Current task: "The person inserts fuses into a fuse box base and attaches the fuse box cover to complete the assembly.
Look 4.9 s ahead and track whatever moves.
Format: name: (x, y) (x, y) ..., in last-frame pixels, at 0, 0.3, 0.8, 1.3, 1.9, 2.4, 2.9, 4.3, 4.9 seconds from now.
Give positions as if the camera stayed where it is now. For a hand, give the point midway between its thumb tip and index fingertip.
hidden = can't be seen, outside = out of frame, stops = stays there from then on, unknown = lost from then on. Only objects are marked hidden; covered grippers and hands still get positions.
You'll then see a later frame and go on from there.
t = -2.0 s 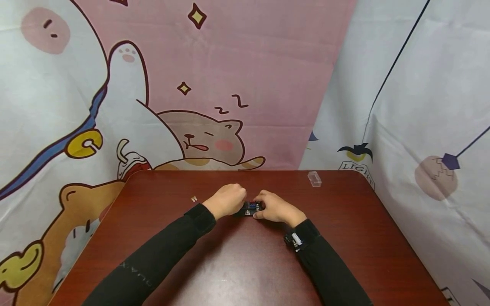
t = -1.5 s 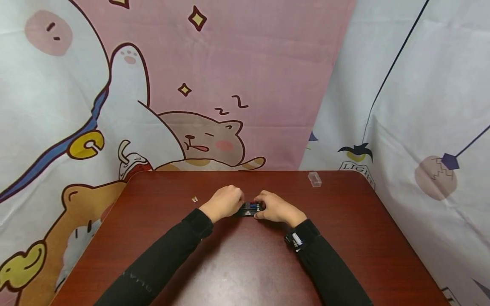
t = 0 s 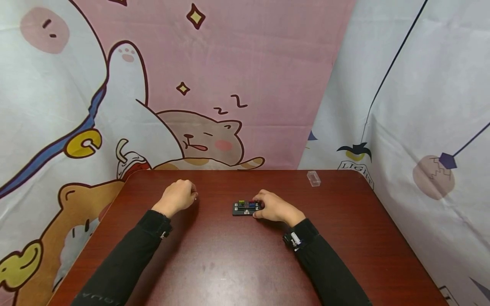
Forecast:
small orange blade fuse: hidden (194, 198) (194, 198) (195, 197) (197, 197) (202, 195) (209, 194) (240, 203) hidden
left hand: (193, 196) (189, 199) (190, 199) (190, 199) (192, 200) (197, 198) (207, 195) (238, 206) (240, 206)

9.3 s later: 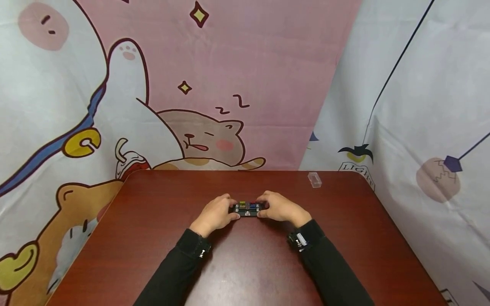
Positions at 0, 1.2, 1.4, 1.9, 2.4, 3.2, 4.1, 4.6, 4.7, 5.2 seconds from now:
clear plastic fuse box cover: (315, 179) (313, 178) (313, 177) (314, 177) (300, 179) (265, 188) (249, 197) (246, 197) (246, 197) (247, 201)
left hand: (237, 212) (237, 212) (237, 212) (237, 212) (236, 212) (237, 212) (235, 202) (243, 198) (244, 198) (243, 203)
right hand: (256, 210) (317, 178) (317, 180) (317, 181) (303, 181) (267, 189) (250, 199) (249, 199) (249, 199) (250, 203)

